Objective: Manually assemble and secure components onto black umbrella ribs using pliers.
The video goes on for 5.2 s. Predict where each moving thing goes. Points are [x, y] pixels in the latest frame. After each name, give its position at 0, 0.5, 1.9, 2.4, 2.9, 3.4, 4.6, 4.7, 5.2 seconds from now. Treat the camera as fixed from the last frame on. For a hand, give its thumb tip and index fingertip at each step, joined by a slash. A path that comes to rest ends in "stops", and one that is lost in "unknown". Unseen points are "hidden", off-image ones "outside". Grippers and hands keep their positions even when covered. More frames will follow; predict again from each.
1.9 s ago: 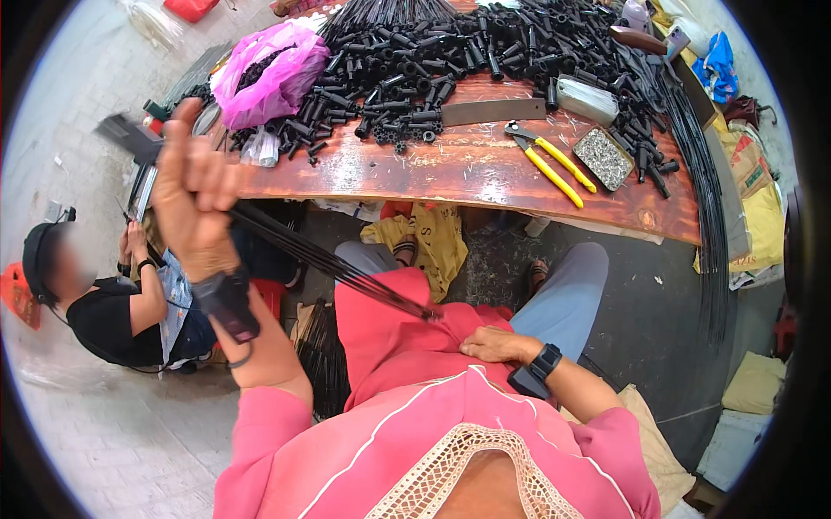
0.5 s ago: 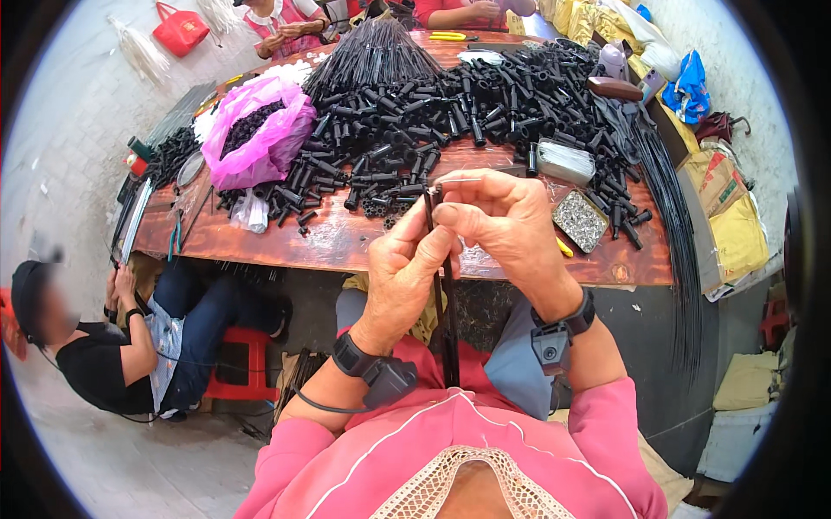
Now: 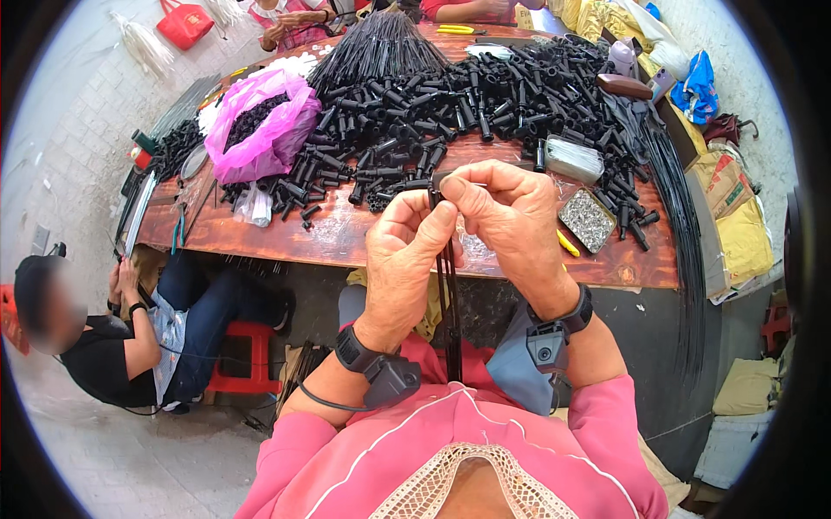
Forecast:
bundle of black umbrella ribs: [448, 279] [443, 285] [431, 289] [429, 286] [429, 281] [427, 285] [449, 270] [450, 270] [455, 285]
black plastic notched cap: [403, 222] [403, 222] [403, 222] [403, 222] [403, 222] [403, 222] [403, 222] [403, 222] [421, 181]
left hand: [444, 203]/[449, 200] [429, 207]/[439, 177] [394, 189]/[399, 203] [394, 207]/[406, 190] [394, 202]/[408, 185] [383, 201]/[392, 193] [377, 225]/[374, 213] [386, 226]/[381, 212] [380, 179]/[383, 175]
right hand: [447, 189]/[445, 186] [461, 185]/[439, 196] [404, 234]/[418, 219] [409, 224]/[409, 209] [415, 215]/[402, 196] [401, 224]/[411, 231] [439, 193]/[430, 193] [440, 192]/[430, 192] [444, 210]/[434, 211]

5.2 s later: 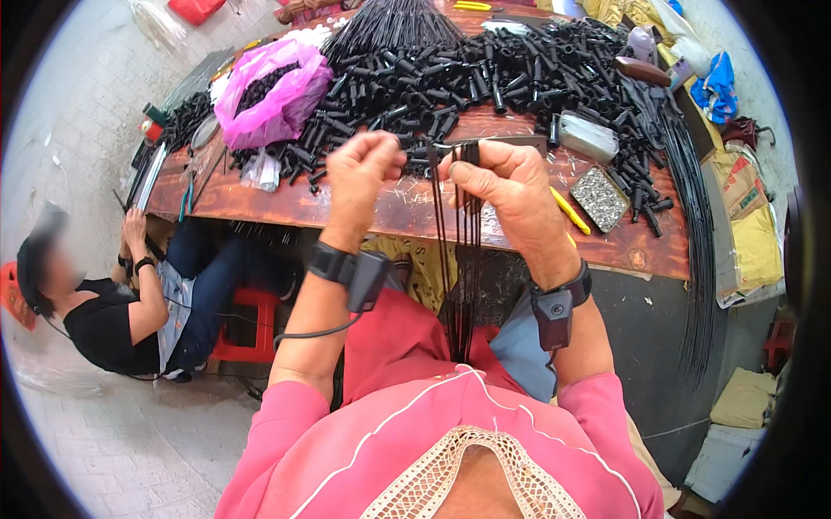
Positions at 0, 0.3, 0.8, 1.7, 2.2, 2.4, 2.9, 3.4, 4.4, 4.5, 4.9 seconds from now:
bundle of black umbrella ribs: [461, 249] [457, 260] [458, 266] [457, 261] [453, 261] [451, 261] [450, 264] [449, 267] [444, 259] [451, 254] [460, 254]
black plastic notched cap: [424, 150] [443, 121] [435, 141] [445, 146] [430, 148] [429, 154] [423, 154] [422, 160] [420, 147] [441, 146] [455, 143]
left hand: [390, 142]/[394, 138] [430, 99]/[457, 104] [422, 115]/[432, 113] [423, 127]/[447, 119] [410, 132]/[428, 129] [411, 138]/[432, 136] [413, 161]/[432, 136] [410, 163]/[434, 140] [393, 157]/[400, 142] [401, 161]/[407, 152] [440, 159]/[441, 158]
right hand: [452, 170]/[443, 172] [449, 178]/[437, 177] [445, 180]/[438, 187] [441, 178]/[441, 190] [431, 184]/[440, 196] [429, 188]/[441, 198] [438, 185]/[439, 195] [432, 184]/[448, 205] [426, 183]/[442, 188] [440, 175]/[448, 187] [454, 170]/[455, 186]

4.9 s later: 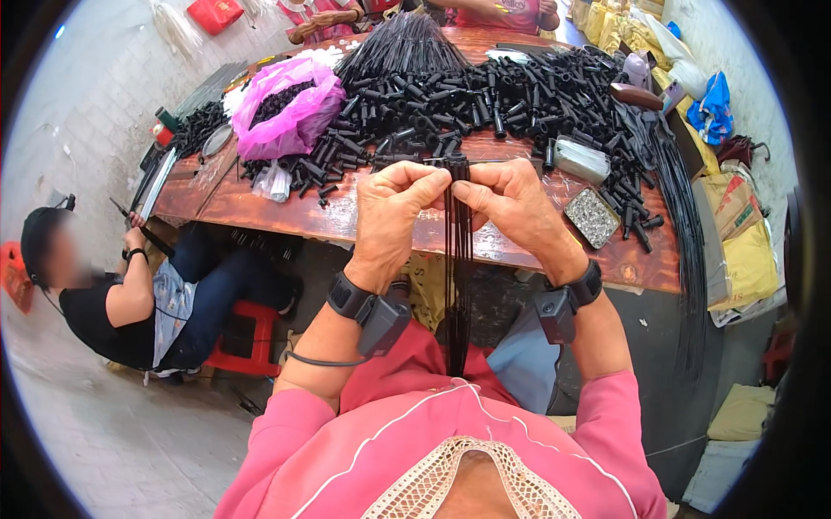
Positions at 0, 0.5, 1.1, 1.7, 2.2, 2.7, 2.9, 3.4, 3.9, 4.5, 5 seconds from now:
bundle of black umbrella ribs: [458, 263] [457, 263] [402, 234] [380, 254] [414, 314] [457, 310] [474, 331] [449, 252] [409, 314] [421, 292] [414, 303]
black plastic notched cap: [456, 162] [457, 166] [364, 144] [371, 221] [395, 236] [439, 213] [466, 236] [410, 185] [403, 280] [404, 238] [398, 251]
yellow-handled pliers: [554, 222] [554, 222] [554, 222] [554, 222] [554, 222] [554, 222] [554, 222] [533, 200] [529, 228] [465, 255] [453, 260]
left hand: [442, 177]/[443, 176] [455, 191]/[471, 170] [384, 168]/[376, 134] [363, 219]/[396, 229] [391, 240]/[411, 249] [433, 217]/[451, 225] [454, 239]/[469, 243] [382, 184]/[421, 202] [404, 286]/[423, 289] [373, 214]/[438, 217] [362, 226]/[435, 232]
right hand: [454, 187]/[454, 202] [462, 194]/[444, 217] [392, 265]/[396, 263] [423, 252]/[420, 216] [428, 242]/[424, 227] [479, 225]/[490, 217] [489, 252]/[493, 230] [532, 230]/[542, 222] [530, 241]/[549, 234] [487, 278]/[477, 231] [474, 267]/[465, 222]

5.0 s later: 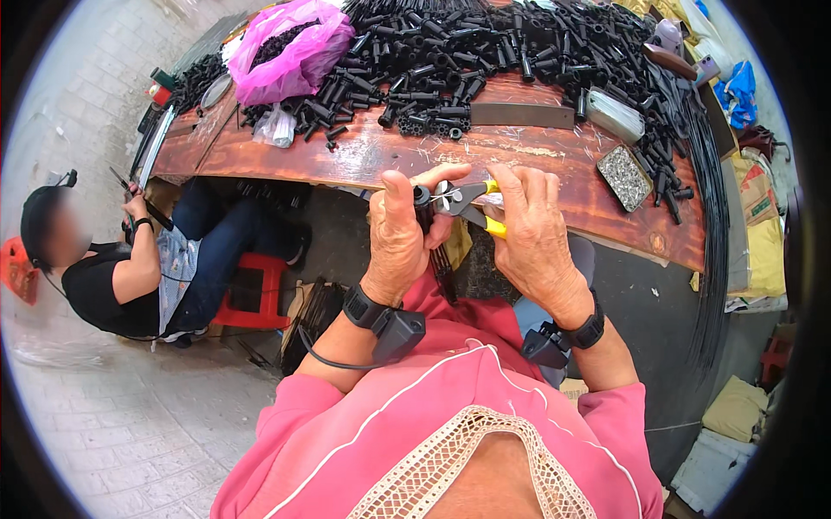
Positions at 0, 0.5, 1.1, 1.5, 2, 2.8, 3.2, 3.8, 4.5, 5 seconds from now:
bundle of black umbrella ribs: [438, 256] [433, 266] [424, 250] [435, 249] [448, 235] [444, 238] [440, 241] [449, 256] [493, 254] [497, 228]
black plastic notched cap: [421, 196] [422, 213] [405, 214] [409, 199] [430, 192] [425, 180] [426, 180] [440, 207] [483, 201] [472, 182]
yellow-handled pliers: [480, 208] [493, 244] [490, 217] [495, 207] [495, 236] [491, 200] [493, 190] [510, 203] [592, 214] [638, 155]
left hand: [379, 165]/[463, 176] [461, 243]/[463, 205] [449, 245]/[459, 198] [449, 226]/[458, 189] [430, 193]/[476, 186] [381, 137]/[470, 163] [396, 134]/[471, 163] [420, 157]/[485, 184] [463, 153]/[516, 178] [449, 180]/[491, 204]
right hand: [502, 217]/[496, 167] [508, 297]/[490, 258] [519, 239]/[518, 193] [530, 232]/[533, 180] [536, 285]/[526, 257] [518, 207]/[526, 177] [524, 189]/[538, 179] [531, 224]/[546, 207] [599, 253]/[612, 256] [643, 188]/[647, 176]

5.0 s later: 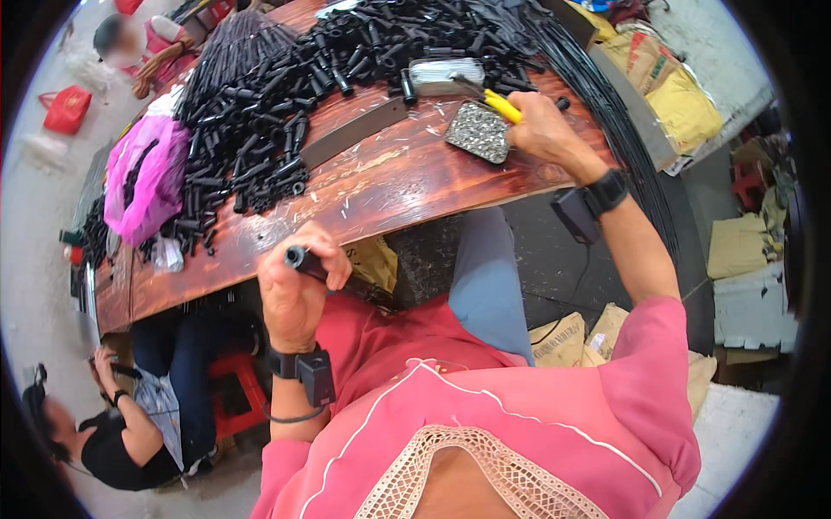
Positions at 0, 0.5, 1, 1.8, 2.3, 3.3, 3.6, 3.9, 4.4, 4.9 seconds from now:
bundle of black umbrella ribs: [340, 282] [341, 266] [362, 269] [345, 303] [351, 297] [364, 282] [362, 281] [356, 283] [350, 288] [351, 290]
black plastic notched cap: [296, 256] [288, 237] [329, 222] [307, 259] [294, 253] [305, 240] [314, 237] [326, 234] [332, 236] [335, 238]
yellow-handled pliers: [493, 100] [470, 115] [496, 88] [373, 200] [345, 261] [373, 225] [397, 172] [374, 190] [375, 189] [372, 180]
left hand: [268, 272]/[331, 259] [260, 256]/[320, 235] [305, 233]/[353, 216] [314, 262]/[322, 223] [347, 245]/[325, 205] [358, 231]/[351, 196] [363, 227]/[355, 193] [269, 227]/[350, 193] [281, 221]/[356, 199] [287, 222]/[354, 198]
right hand: [513, 130]/[513, 115] [501, 126]/[494, 121] [462, 145]/[458, 129] [353, 240]/[340, 217] [369, 243]/[342, 230] [376, 240]/[360, 204] [371, 213]/[361, 189] [350, 227]/[338, 206] stops

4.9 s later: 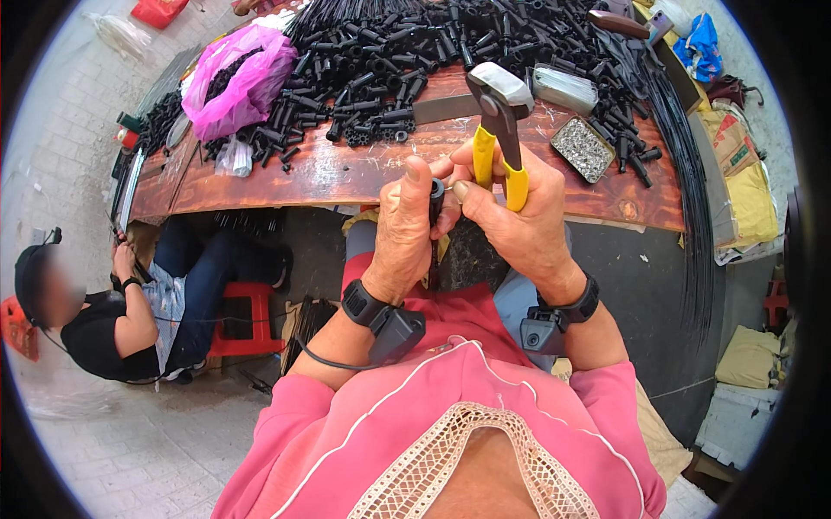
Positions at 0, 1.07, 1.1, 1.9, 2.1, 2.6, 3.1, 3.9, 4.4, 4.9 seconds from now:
bundle of black umbrella ribs: [434, 244] [409, 252] [408, 253] [410, 253] [411, 255] [403, 257] [403, 256] [124, 274] [313, 329] [325, 327]
black plastic notched cap: [436, 189] [397, 196] [396, 193] [402, 195] [403, 197] [393, 195] [398, 196] [75, 233] hidden hidden
yellow-handled pliers: [500, 147] [473, 204] [472, 202] [470, 198] [472, 200] [463, 206] [476, 199] [516, 153] [527, 164] [527, 164]
left hand: [402, 155]/[462, 162] [369, 159]/[444, 181] [367, 158]/[443, 180] [366, 161]/[443, 171] [364, 163]/[445, 175] [361, 161]/[439, 172] [369, 159]/[446, 183] [67, 233]/[84, 221] [309, 293]/[311, 304] [327, 295]/[332, 306]
right hand: [463, 184]/[459, 158] [516, 217]/[513, 195] [518, 215]/[514, 193] [533, 209]/[506, 154] [543, 211]/[506, 153] [507, 209]/[506, 186] [527, 207]/[532, 191] [507, 186]/[529, 164] [674, 200]/[686, 203] [703, 200]/[712, 205]

